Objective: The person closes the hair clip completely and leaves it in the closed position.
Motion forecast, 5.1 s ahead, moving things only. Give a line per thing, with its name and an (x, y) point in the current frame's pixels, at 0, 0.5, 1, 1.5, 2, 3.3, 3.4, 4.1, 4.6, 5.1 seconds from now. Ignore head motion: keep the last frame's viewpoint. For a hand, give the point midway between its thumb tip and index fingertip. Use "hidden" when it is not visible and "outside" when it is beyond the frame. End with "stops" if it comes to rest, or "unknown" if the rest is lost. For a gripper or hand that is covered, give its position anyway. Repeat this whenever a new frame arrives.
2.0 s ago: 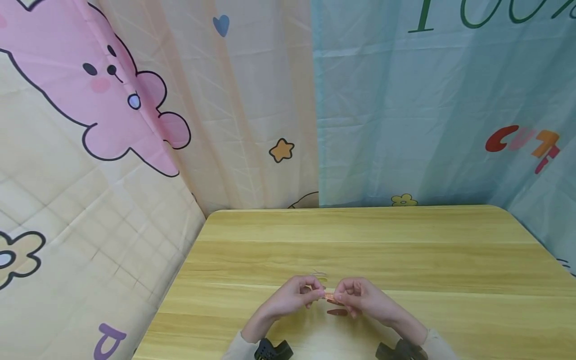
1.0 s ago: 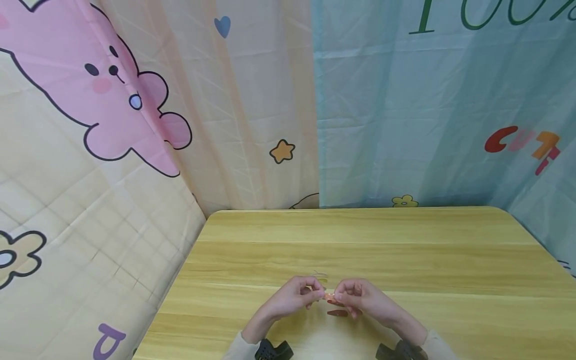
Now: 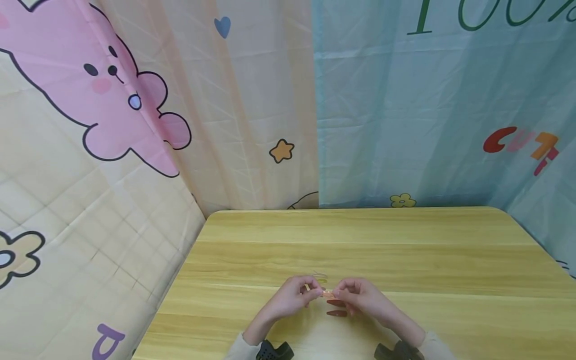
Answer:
right hand: (332, 299) (334, 298) (335, 296) (335, 297) (335, 296) (342, 294) stops

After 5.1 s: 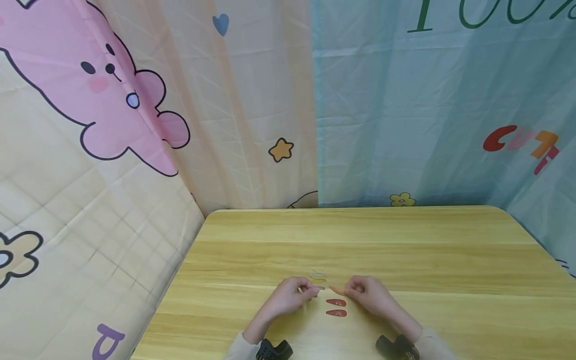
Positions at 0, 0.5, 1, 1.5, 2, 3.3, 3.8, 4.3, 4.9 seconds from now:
left hand: (315, 296) (316, 297) (316, 298) (316, 298) (308, 287) (306, 292) stops

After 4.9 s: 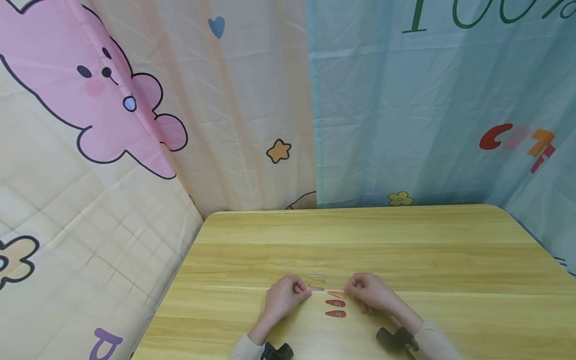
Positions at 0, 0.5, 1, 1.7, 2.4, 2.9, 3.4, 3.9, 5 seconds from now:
pink snap hair clip: (316, 288) (315, 287) (316, 288) (320, 289) (325, 292) stops
left hand: (306, 295) (305, 295) (306, 295) (310, 296) (316, 299) stops
right hand: (346, 293) (346, 294) (346, 293) (345, 292) (333, 300) stops

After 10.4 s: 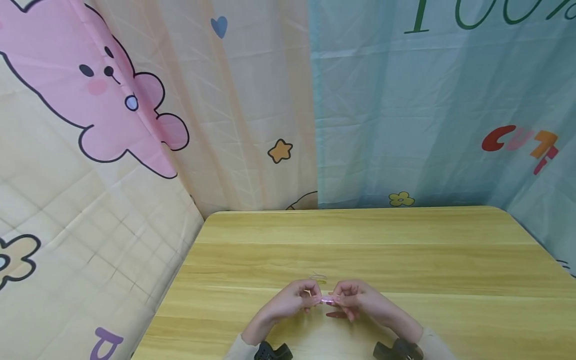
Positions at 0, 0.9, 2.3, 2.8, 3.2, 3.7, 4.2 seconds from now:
pink snap hair clip: (328, 300) (326, 298) (327, 297) (327, 297) (329, 295) (336, 280) (339, 283)
left hand: (319, 304) (319, 303) (318, 301) (319, 301) (319, 301) (312, 296) (310, 293)
right hand: (334, 307) (333, 303) (332, 301) (332, 300) (334, 296) (342, 282) (344, 284)

